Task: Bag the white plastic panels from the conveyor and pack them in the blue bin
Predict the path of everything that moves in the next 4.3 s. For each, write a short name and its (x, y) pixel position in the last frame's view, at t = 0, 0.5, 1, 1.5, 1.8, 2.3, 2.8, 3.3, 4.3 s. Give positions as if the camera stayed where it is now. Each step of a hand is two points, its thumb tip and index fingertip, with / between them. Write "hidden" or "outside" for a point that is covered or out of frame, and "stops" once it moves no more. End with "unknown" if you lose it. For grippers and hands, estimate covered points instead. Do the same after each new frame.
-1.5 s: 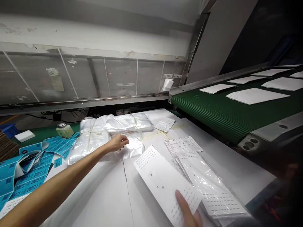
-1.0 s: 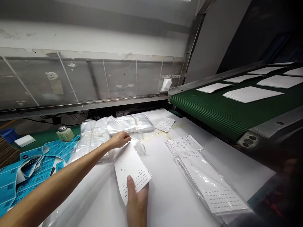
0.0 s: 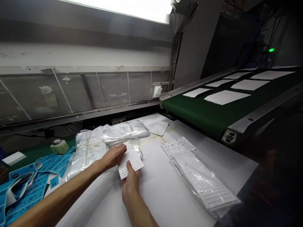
white slotted plastic panel pair: (130, 159) (123, 157) (125, 183) (135, 187) (130, 190) (141, 185) (144, 186) (184, 196) (213, 173)
clear plastic bag: (131, 153) (125, 154) (125, 178) (135, 183) (130, 188) (141, 185) (146, 187) (189, 200) (215, 175)
left hand: (126, 151)/(125, 155) (123, 153)/(122, 156) (123, 197)/(128, 202) (128, 178)/(131, 160) (129, 184)/(133, 168) (130, 190)/(131, 166) (139, 193)/(141, 180) (164, 201)/(164, 186) (197, 168)/(197, 171)
right hand: (129, 160)/(132, 157) (124, 160)/(125, 156) (136, 199)/(135, 186) (148, 203)/(144, 187) (169, 195)/(174, 185) (148, 215)/(148, 192) outside/(149, 212) (207, 226)/(191, 195) (209, 169)/(203, 163)

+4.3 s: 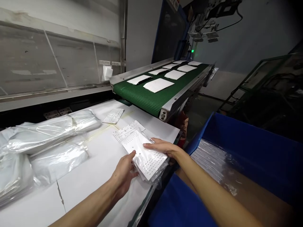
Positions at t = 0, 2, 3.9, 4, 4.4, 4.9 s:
white slotted plastic panel pair: (144, 153) (125, 168) (130, 161) stops
clear plastic bag: (145, 154) (125, 168) (130, 161) stops
stack of bagged white panels: (149, 163) (126, 172) (130, 168) stops
left hand: (137, 150)/(140, 151) (121, 176)/(120, 164) unknown
right hand: (148, 147)/(147, 141) (122, 156)/(123, 154) outside outside (74, 225)/(93, 180) (71, 226)/(96, 182)

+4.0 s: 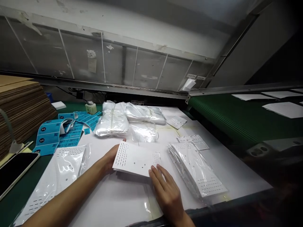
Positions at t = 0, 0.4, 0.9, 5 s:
white slotted plastic panel pair: (137, 160) (144, 169) (149, 165) hidden
clear plastic bag: (143, 132) (143, 132) (143, 132) (151, 132)
right hand: (160, 183)/(151, 172) (160, 174)/(169, 159) (161, 173)/(172, 161) unknown

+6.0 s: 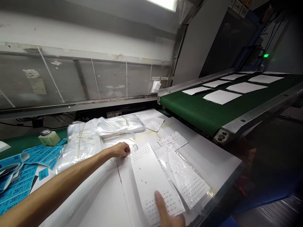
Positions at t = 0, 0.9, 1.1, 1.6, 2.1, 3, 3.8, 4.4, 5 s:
white slotted plastic panel pair: hidden (142, 172) (136, 167) (128, 166) (123, 165) (127, 154) (123, 152) (129, 167) (98, 196)
clear plastic bag: (125, 146) (122, 146) (122, 143) (118, 143) (122, 145) (125, 143) (122, 147) (128, 162) (99, 190)
left hand: (125, 155)/(128, 155) (124, 142)/(126, 140) (125, 141)/(126, 140) (122, 134)/(123, 133) (120, 138)/(121, 137) (117, 140)/(117, 144) (116, 150)/(116, 153) (121, 187)/(123, 180) (102, 199)/(108, 178)

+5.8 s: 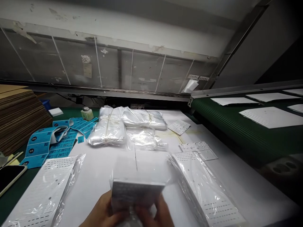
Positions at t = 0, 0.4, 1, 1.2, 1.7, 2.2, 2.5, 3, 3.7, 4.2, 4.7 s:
white slotted plastic panel pair: (137, 194) (131, 183) (132, 200) (154, 184) (210, 185) stops
clear plastic bag: (138, 189) (131, 183) (135, 199) (155, 183) (210, 185) stops
white slotted plastic panel: (234, 101) (234, 101) (234, 101) (234, 101) (234, 101) (234, 101) (234, 101) (236, 100) (159, 158) (119, 211) (134, 205)
white slotted plastic panel: (274, 117) (274, 117) (274, 117) (274, 117) (274, 117) (274, 117) (274, 117) (256, 122) (254, 102) (126, 196) (132, 211)
left hand: (129, 209)/(131, 197) (129, 181)/(130, 178) (132, 193)/(142, 187) (157, 185)/(162, 177) (197, 183)/(187, 175) (198, 185)/(185, 173) (188, 147)/(177, 140) (228, 107)/(227, 102) (143, 130)/(146, 140) (118, 165)/(121, 166) (110, 192)/(115, 181)

